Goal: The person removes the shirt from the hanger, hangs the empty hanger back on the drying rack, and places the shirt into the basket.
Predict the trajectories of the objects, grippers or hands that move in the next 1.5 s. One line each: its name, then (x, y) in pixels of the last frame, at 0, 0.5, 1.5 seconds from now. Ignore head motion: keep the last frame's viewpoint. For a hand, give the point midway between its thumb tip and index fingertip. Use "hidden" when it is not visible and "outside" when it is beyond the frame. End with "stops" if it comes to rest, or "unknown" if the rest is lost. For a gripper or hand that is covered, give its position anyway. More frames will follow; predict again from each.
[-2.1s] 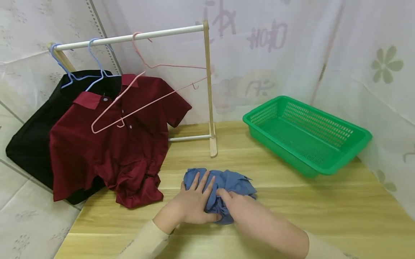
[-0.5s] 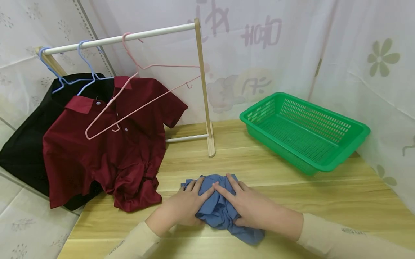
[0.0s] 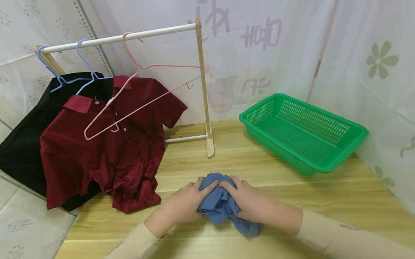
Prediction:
blue shirt: (220, 199) (227, 183) (276, 112)
left hand: (220, 200) (227, 184) (275, 110)
right hand: (235, 201) (244, 182) (295, 111)

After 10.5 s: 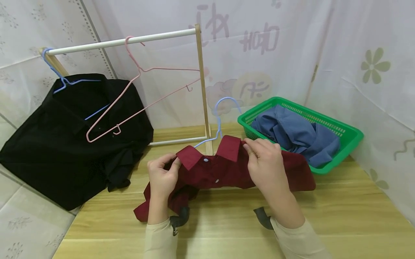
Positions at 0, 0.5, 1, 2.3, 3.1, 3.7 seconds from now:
dark red collared shirt: (219, 173) (220, 173) (218, 174) (212, 173) (211, 175) (208, 171)
light blue wire hanger: (219, 135) (225, 137) (220, 139) (210, 138) (214, 142) (234, 134)
left hand: (187, 160) (193, 159) (185, 160) (176, 160) (181, 161) (165, 160)
right hand: (252, 143) (249, 145) (261, 143) (256, 145) (246, 147) (264, 141)

